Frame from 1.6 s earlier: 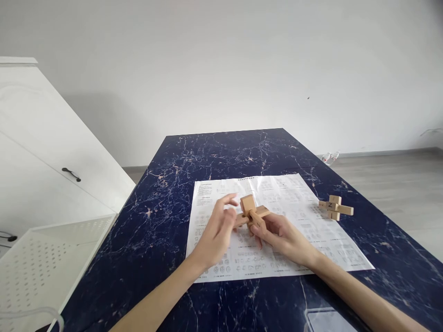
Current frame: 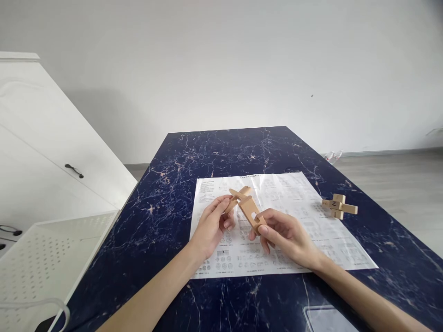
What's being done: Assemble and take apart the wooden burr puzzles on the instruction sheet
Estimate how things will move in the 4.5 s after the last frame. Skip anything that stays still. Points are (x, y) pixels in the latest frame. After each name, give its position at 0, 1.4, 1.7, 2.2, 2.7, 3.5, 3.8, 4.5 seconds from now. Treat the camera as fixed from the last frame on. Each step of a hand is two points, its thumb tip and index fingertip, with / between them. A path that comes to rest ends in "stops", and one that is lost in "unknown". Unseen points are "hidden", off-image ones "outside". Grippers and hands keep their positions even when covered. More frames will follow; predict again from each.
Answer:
flat notched wooden puzzle piece: (253, 215) (249, 234) (254, 233) stops
flat notched wooden puzzle piece with black mark: (239, 196) (238, 200) (240, 201) (247, 207) (249, 207) (257, 193) (252, 202) (247, 228)
flat wooden puzzle piece with oval slot: (239, 195) (240, 197) (241, 199) (250, 204) (252, 204) (273, 188) (262, 193) (252, 212)
left hand: (232, 197)/(235, 199) (238, 201)/(240, 209) (240, 203)/(241, 209) (250, 211)/(249, 216) (252, 212)/(251, 217) (249, 217)/(251, 215) (232, 201)/(235, 204) (254, 216)/(256, 223)
right hand: (260, 226)/(255, 228) (256, 213)/(262, 211) (257, 217)/(260, 208) (262, 213)/(260, 211) (265, 212)/(266, 214) (276, 200)/(281, 207) (272, 205)/(275, 209) (259, 222)/(259, 222)

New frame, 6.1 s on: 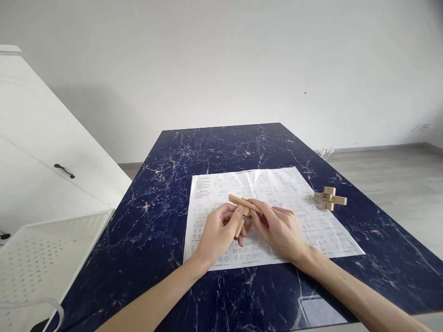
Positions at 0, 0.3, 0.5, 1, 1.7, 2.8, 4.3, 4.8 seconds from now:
flat notched wooden puzzle piece: (248, 224) (248, 224) (248, 224) (248, 224) (248, 221) hidden (191, 189) (191, 189)
flat notched wooden puzzle piece with black mark: (242, 221) (241, 218) (248, 225) (235, 214) (239, 217) hidden (183, 196) (183, 196)
flat wooden puzzle piece with oval slot: (246, 204) (249, 202) (259, 194) (265, 205) (259, 225) (204, 192) (201, 188) (201, 188)
wooden cross burr puzzle of square bars: (330, 197) (330, 197) (330, 197) (330, 197) (330, 197) (330, 197) (263, 206) (252, 218)
left hand: (248, 207)/(248, 220) (247, 205)/(246, 219) (254, 216)/(252, 227) (240, 210)/(234, 222) (249, 225)/(247, 214) (212, 195)/(207, 180) (233, 216)/(235, 203) (237, 214)/(240, 211)
right hand: (255, 212)/(250, 204) (256, 211)/(253, 208) (264, 201)/(260, 201) (272, 189)/(283, 210) (258, 203)/(265, 213) (257, 206)/(260, 211) (268, 192)/(254, 195) (256, 207)/(240, 209)

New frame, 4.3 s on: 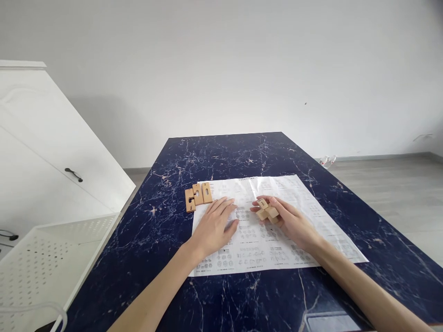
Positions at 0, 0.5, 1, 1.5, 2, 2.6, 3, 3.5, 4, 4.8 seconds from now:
wooden cross burr puzzle of square bars: (267, 211) (256, 222) (254, 222) (265, 244) (260, 229) (254, 228) (254, 229) (253, 225) stops
left hand: (238, 221)/(240, 208) (242, 219)/(244, 216) (260, 236)/(255, 210) (267, 250)/(256, 203) (274, 262)/(262, 216) (266, 249)/(256, 219) (264, 249)/(256, 217) (266, 244)/(252, 214) stops
right hand: (271, 197)/(257, 201) (260, 212)/(244, 213) (258, 227)/(248, 213) (265, 233)/(253, 208) (265, 219)/(259, 204) (261, 231)/(260, 242) (258, 238)/(260, 252) (255, 229)/(254, 234) (254, 230)/(256, 236) (255, 229)/(256, 238)

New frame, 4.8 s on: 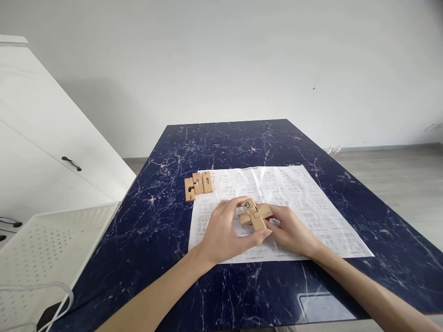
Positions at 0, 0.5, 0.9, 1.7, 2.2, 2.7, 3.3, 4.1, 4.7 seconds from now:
wooden cross burr puzzle of square bars: (255, 215) (255, 213) (261, 205) (249, 199) (256, 211) (256, 215) (257, 209) (248, 215) (248, 214)
left hand: (267, 233)/(253, 203) (268, 231)/(253, 201) (254, 213)/(253, 218) (240, 195)/(237, 219) (261, 215)/(249, 231) (266, 228)/(245, 233) (268, 222)/(257, 212) (266, 237)/(253, 210) (263, 238)/(256, 206)
right hand: (256, 219)/(257, 228) (256, 219)/(255, 224) (258, 213)/(261, 221) (263, 211)/(261, 204) (261, 208)/(261, 210) (261, 211)/(265, 217) (265, 202)/(262, 206) (258, 220)/(256, 214) (260, 218)/(256, 214)

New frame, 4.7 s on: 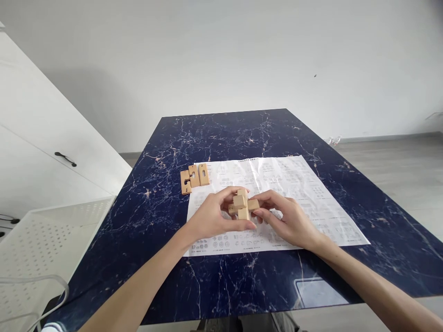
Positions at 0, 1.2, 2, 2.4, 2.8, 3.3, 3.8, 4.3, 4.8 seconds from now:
wooden cross burr puzzle of square bars: (243, 206) (244, 202) (243, 204) (245, 212) (242, 208) (242, 207) (244, 204) (249, 215) (250, 217)
left hand: (258, 229)/(251, 197) (259, 220)/(250, 202) (261, 217)/(237, 208) (259, 225)/(244, 217) (255, 216)/(239, 216) (251, 200)/(237, 217) (259, 212)/(248, 207) (262, 240)/(254, 202) (261, 236)/(256, 201)
right hand: (256, 209)/(252, 205) (257, 205)/(255, 203) (255, 206)/(252, 206) (251, 223)/(263, 231) (249, 216)/(263, 228) (248, 214)/(254, 224) (254, 206)/(260, 224) (258, 205)/(270, 226) (257, 204)/(268, 225)

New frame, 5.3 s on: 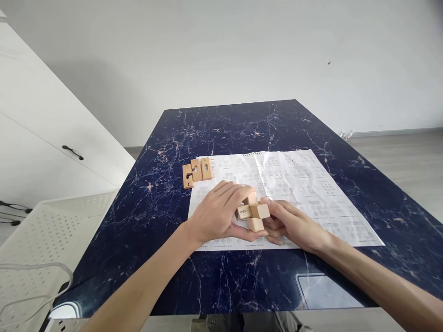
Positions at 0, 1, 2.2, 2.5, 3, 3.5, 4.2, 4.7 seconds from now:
wooden cross burr puzzle of square bars: (253, 211) (250, 201) (255, 211) (257, 211) (257, 207) (257, 207) (255, 202) (264, 194)
left hand: (265, 235)/(256, 199) (262, 200)/(250, 213) (266, 211)/(262, 215) (275, 234)/(266, 206) (271, 228)/(269, 197) (275, 235)/(270, 199) (274, 230)/(266, 188) (259, 206)/(272, 192)
right hand: (260, 198)/(276, 224) (257, 212)/(261, 221) (264, 226)/(273, 228) (266, 219)/(279, 232) (268, 217)/(276, 225) (266, 214)/(278, 226) (263, 206)/(261, 215) (259, 209)/(253, 205)

